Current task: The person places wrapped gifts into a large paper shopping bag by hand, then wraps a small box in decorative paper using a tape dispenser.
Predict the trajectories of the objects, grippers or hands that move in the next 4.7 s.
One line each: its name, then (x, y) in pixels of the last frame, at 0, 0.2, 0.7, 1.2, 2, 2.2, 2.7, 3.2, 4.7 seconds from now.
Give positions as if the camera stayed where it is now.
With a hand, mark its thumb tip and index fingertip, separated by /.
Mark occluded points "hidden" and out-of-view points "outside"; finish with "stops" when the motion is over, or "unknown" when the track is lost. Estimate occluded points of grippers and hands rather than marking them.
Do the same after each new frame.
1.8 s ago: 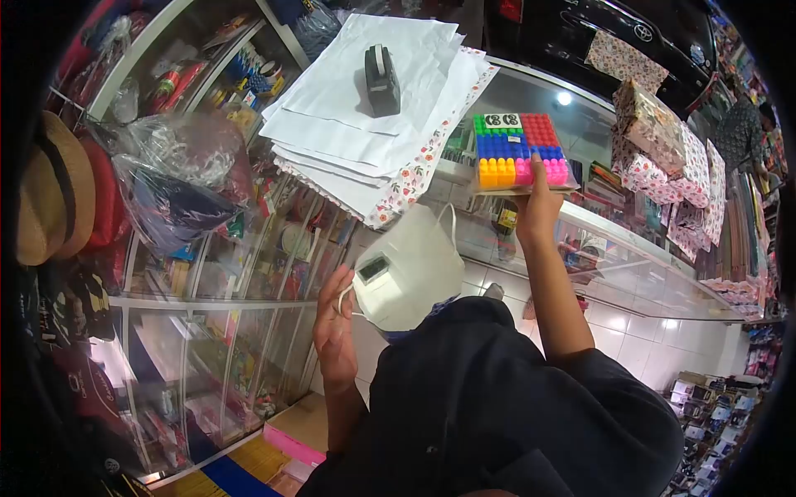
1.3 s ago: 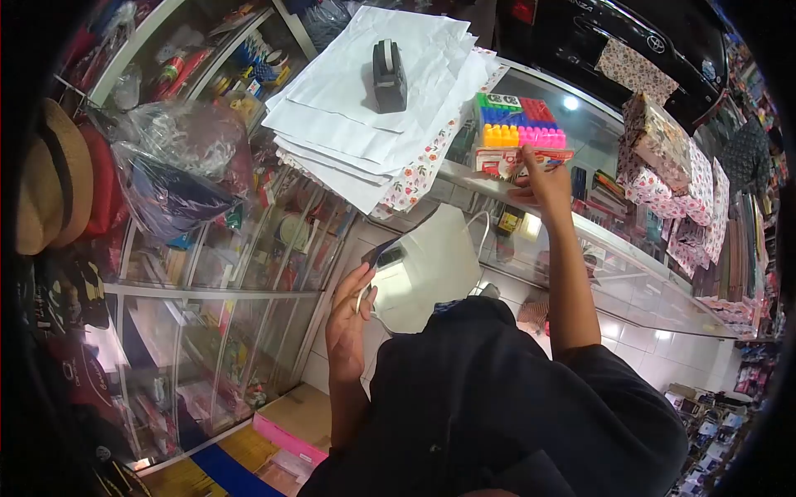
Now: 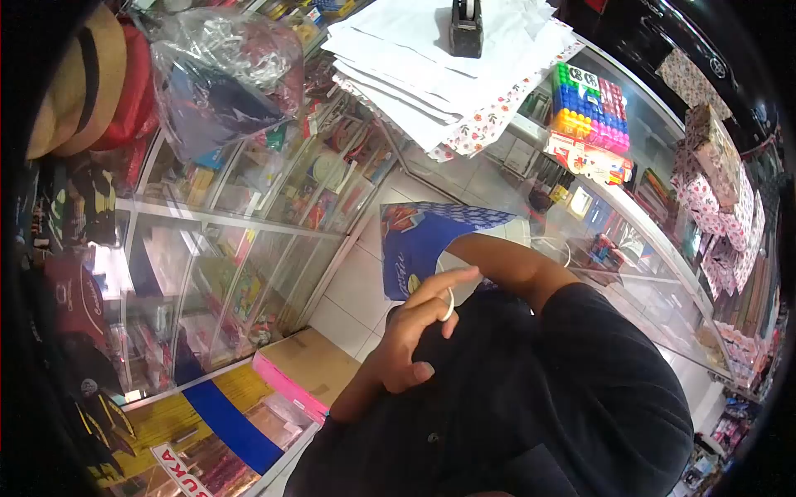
blue and white paper shopping bag: (448, 246) (456, 238) (449, 226) (473, 212) (551, 203) (554, 204) (562, 203) (562, 199) (551, 191)
small green and black BOLA box: hidden hidden (500, 238) (555, 198) (634, 110) (640, 93) (662, 110) (661, 124) (670, 152)
left hand: (427, 370)/(457, 325) (361, 331)/(403, 306) (398, 275)/(413, 263) (434, 242)/(437, 249) (529, 236)/(514, 217) (534, 240)/(512, 221) (555, 242)/(537, 213) (556, 242)/(541, 212) (548, 237)/(534, 205)
right hand: (423, 256)/(428, 247) (424, 257)/(429, 248) (517, 234)/(489, 221) (562, 207)/(555, 188) (642, 134)/(634, 108) (648, 108)/(641, 91) (659, 134)/(642, 109) (665, 147)/(646, 116) (655, 175)/(664, 138)

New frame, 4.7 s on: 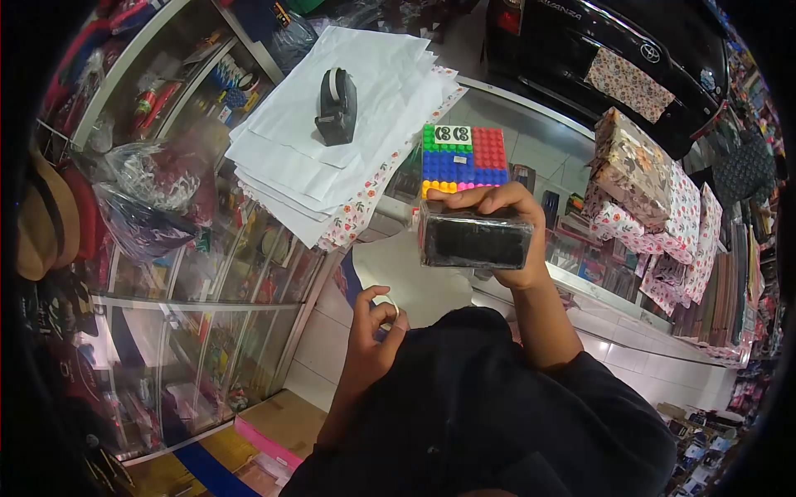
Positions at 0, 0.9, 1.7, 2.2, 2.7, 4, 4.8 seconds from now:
blue and white paper shopping bag: (404, 276) (406, 281) (427, 291) (427, 294) (399, 297) (467, 301) (448, 306)
small green and black BOLA box: (475, 237) (459, 141) stops
brown patterned wrapped gift: (632, 165) (632, 165) (632, 163) (633, 157) (405, 287) (455, 291) (439, 292)
long white floral wrapped gift: (616, 219) (616, 219) (616, 219) (616, 219) (616, 219) (618, 188) (528, 266)
left hand: (403, 321)/(389, 292) (409, 325)/(396, 294) (415, 322)/(404, 289) (395, 316)/(384, 284) (337, 317)/(333, 279) (398, 333)/(399, 283) (363, 319)/(364, 275)
right hand: (467, 263)/(483, 212) (450, 157)/(478, 135) (596, 191)/(633, 161) (614, 199)/(663, 182) (407, 295)/(426, 269) (589, 213)/(649, 220) (580, 322)/(594, 260)

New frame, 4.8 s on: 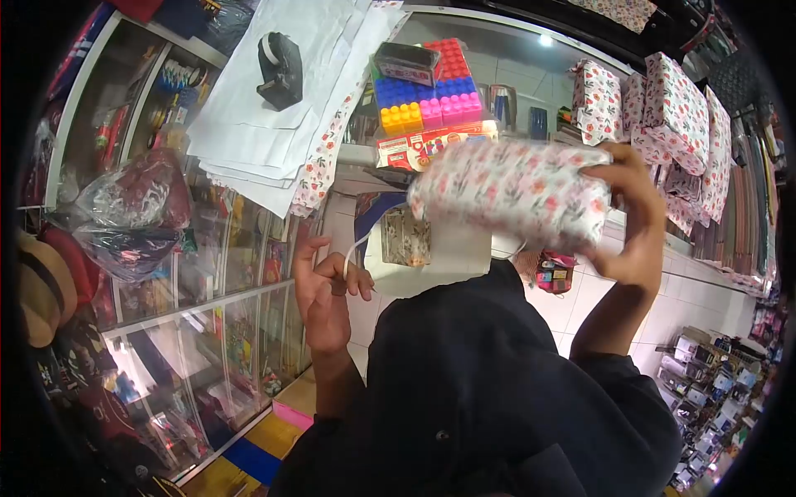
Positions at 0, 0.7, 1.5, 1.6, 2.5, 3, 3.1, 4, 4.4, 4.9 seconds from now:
blue and white paper shopping bag: (423, 251) (417, 236) (427, 240) (425, 239) (442, 250) (480, 247) (478, 250) (454, 239) (445, 245) (390, 259)
brown patterned wrapped gift: (405, 237) hidden hidden hidden (448, 245) (471, 246) (471, 248) (442, 232) (414, 244) (375, 260)
long white floral wrapped gift: (512, 190) (399, 250) (406, 263) (399, 251) (428, 258) (465, 262) (464, 265) (427, 243) hidden hidden
white floral wrapped gift box: (677, 109) (677, 109) (677, 109) (677, 109) (677, 109) (676, 105) (674, 104) (434, 273) (436, 280) (394, 251)
left hand: (325, 285)/(325, 234) (360, 303)/(354, 246) (348, 291)/(342, 241) (348, 287)/(341, 238) (362, 309)/(363, 249) (382, 299)/(389, 240) (380, 297)/(388, 238) (361, 297)/(369, 241) (369, 314)/(375, 255) (312, 351)/(322, 265)
right hand: (584, 252)/(590, 173) (413, 278)/(412, 218) (402, 259)/(403, 258) (403, 259)/(405, 262) (455, 251)/(461, 240) (652, 114)/(715, 144) (651, 115)/(709, 140) (458, 283)/(464, 250) (435, 271)/(447, 277) (397, 270)/(416, 239)

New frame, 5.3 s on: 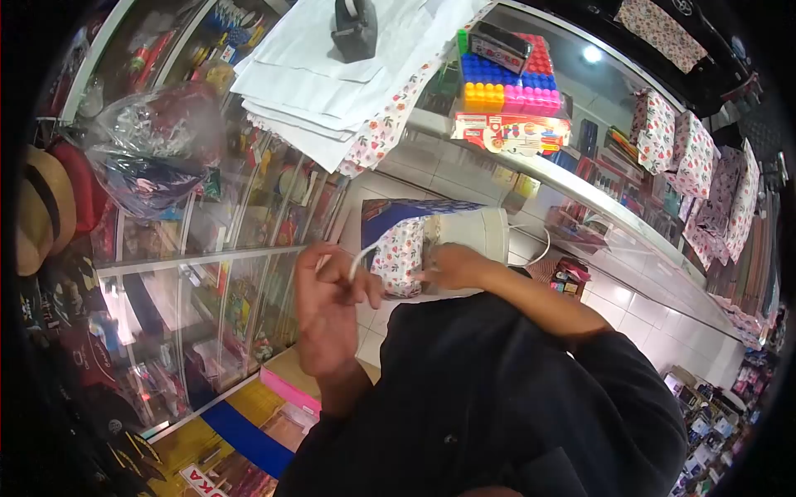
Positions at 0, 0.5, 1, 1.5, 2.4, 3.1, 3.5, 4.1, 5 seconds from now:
blue and white paper shopping bag: (435, 242) (387, 244) (385, 243) (406, 250) (528, 234) (521, 225) (514, 218) (505, 219) (492, 221)
brown patterned wrapped gift: (432, 232) (377, 243) hidden hidden hidden hidden hidden hidden hidden
white floral wrapped gift box: (398, 256) (340, 257) (379, 245) (363, 255) (526, 239) (542, 246) (536, 237) hidden hidden
squat white floral wrapped gift: (693, 154) (693, 154) (693, 154) (693, 154) (693, 154) (693, 154) (693, 154) (693, 154) (517, 203)
small white floral wrapped gift: (654, 132) (654, 132) (654, 132) (654, 132) (654, 132) (652, 128) (642, 136) (642, 143) (642, 143)
left hand: (319, 325)/(335, 239) (265, 304)/(281, 249) (321, 291)/(331, 290) (338, 283)/(358, 311) (424, 367)/(497, 334) (466, 380)/(531, 335) (460, 376)/(528, 328) unknown
right hand: (415, 277)/(433, 270) (470, 202)/(473, 218) (427, 181)/(428, 206) (510, 187)/(499, 204) (598, 158)/(599, 157) (628, 135)/(660, 143) (622, 156)/(662, 145) (632, 173)/(663, 147) (544, 251)/(552, 169)

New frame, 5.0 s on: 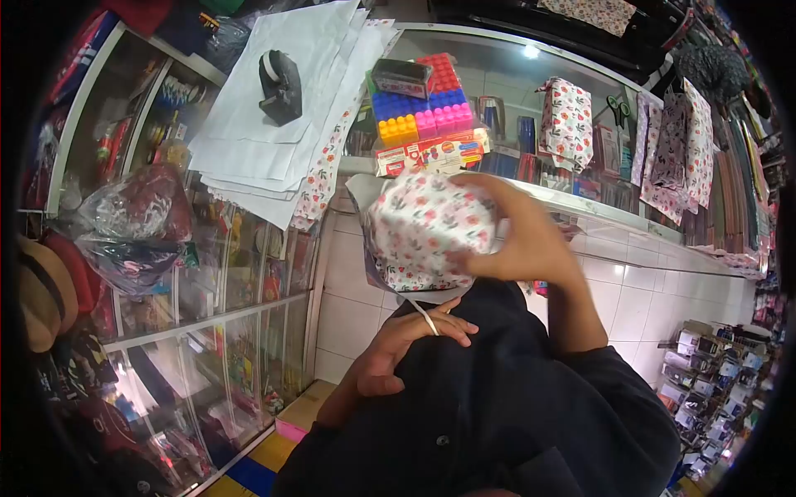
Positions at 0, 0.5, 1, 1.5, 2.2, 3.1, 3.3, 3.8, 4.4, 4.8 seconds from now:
blue and white paper shopping bag: (404, 248) (377, 258) (395, 253) (421, 249) (401, 251) (368, 266) (373, 262) (385, 259) (374, 266) (375, 265)
squat white floral wrapped gift: (435, 224) (402, 264) (417, 266) (439, 268) (421, 268) (389, 286) (394, 282) (403, 278) (396, 285) (397, 284)
flat white floral wrapped gift: (699, 143) (699, 143) (699, 143) (691, 132) (705, 160) (366, 239) (375, 235) (359, 224) (336, 228) (345, 231)
small white floral wrapped gift: (567, 123) (567, 123) (567, 123) (567, 123) (567, 123) (567, 123) (567, 123) (565, 109) (399, 227) (413, 234)
left hand: (396, 387)/(462, 334) (359, 377)/(436, 325) (405, 391)/(462, 334) (406, 379)/(469, 331) (410, 389)/(464, 336) (406, 415)/(451, 358) (409, 414)/(454, 356) (408, 408)/(459, 351) (409, 408)/(458, 352) (414, 413)/(459, 357)
right hand: (469, 262)/(461, 183) (441, 287)/(412, 231) (444, 232)/(441, 202) (679, 149)/(715, 175) (692, 188)/(671, 161) (396, 245)/(381, 211) (404, 230)/(400, 205) (543, 126)/(597, 119) (422, 248)/(428, 196) (379, 222)/(416, 207)

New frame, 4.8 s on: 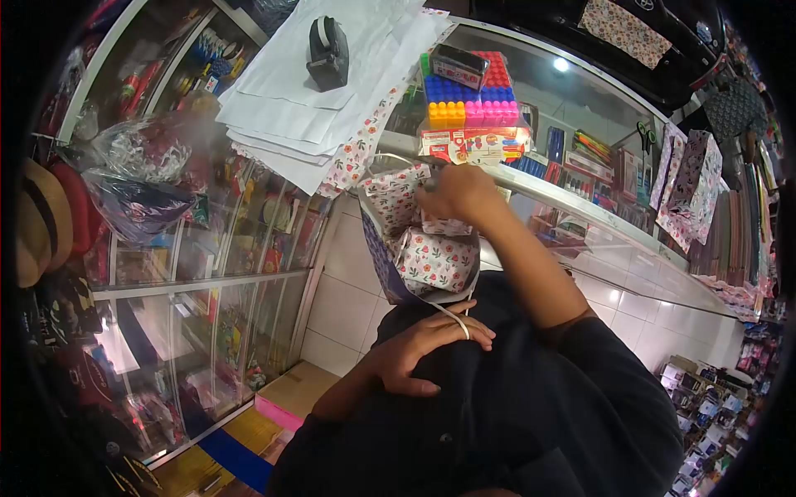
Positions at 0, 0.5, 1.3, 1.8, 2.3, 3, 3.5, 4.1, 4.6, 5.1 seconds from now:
blue and white paper shopping bag: (415, 239) (408, 235) (409, 234) (408, 235) (405, 236) (405, 245) (401, 246) (416, 237) (468, 236) (440, 229)
squat white floral wrapped gift: (435, 261) (427, 262) (427, 263) (427, 267) (424, 271) (423, 279) (421, 274) (431, 261) (465, 257) (443, 252)
flat white floral wrapped gift: (392, 199) (382, 195) (384, 194) (381, 196) (377, 194) (377, 197) (371, 198) (387, 186) (445, 182) (410, 181)
small white floral wrapped gift: (444, 219) (422, 220) (417, 224) (418, 228) (416, 237) (406, 224) (401, 228) (408, 217) (450, 215) (426, 211)
pale pink patterned wrapped gift: (696, 178) (696, 178) (696, 178) (696, 178) (696, 178) (696, 178) (696, 178) (696, 178) (702, 173) (672, 172)
left hand: (438, 396)/(485, 344) (438, 391)/(484, 339) (439, 390)/(484, 337) (441, 392)/(485, 338) (434, 395)/(483, 345) (437, 403)/(486, 353) (439, 401)/(484, 346) (426, 386)/(479, 331) (425, 365)/(478, 324) (415, 367)/(467, 324)
right hand: (413, 201)/(449, 194) (431, 246)/(438, 212) (423, 243)/(410, 202) (423, 252)/(416, 233) (419, 247)/(399, 226) (415, 245)/(388, 196) (413, 252)/(402, 227) (527, 182)/(527, 172) (685, 182)/(717, 203) (678, 221)/(708, 177)

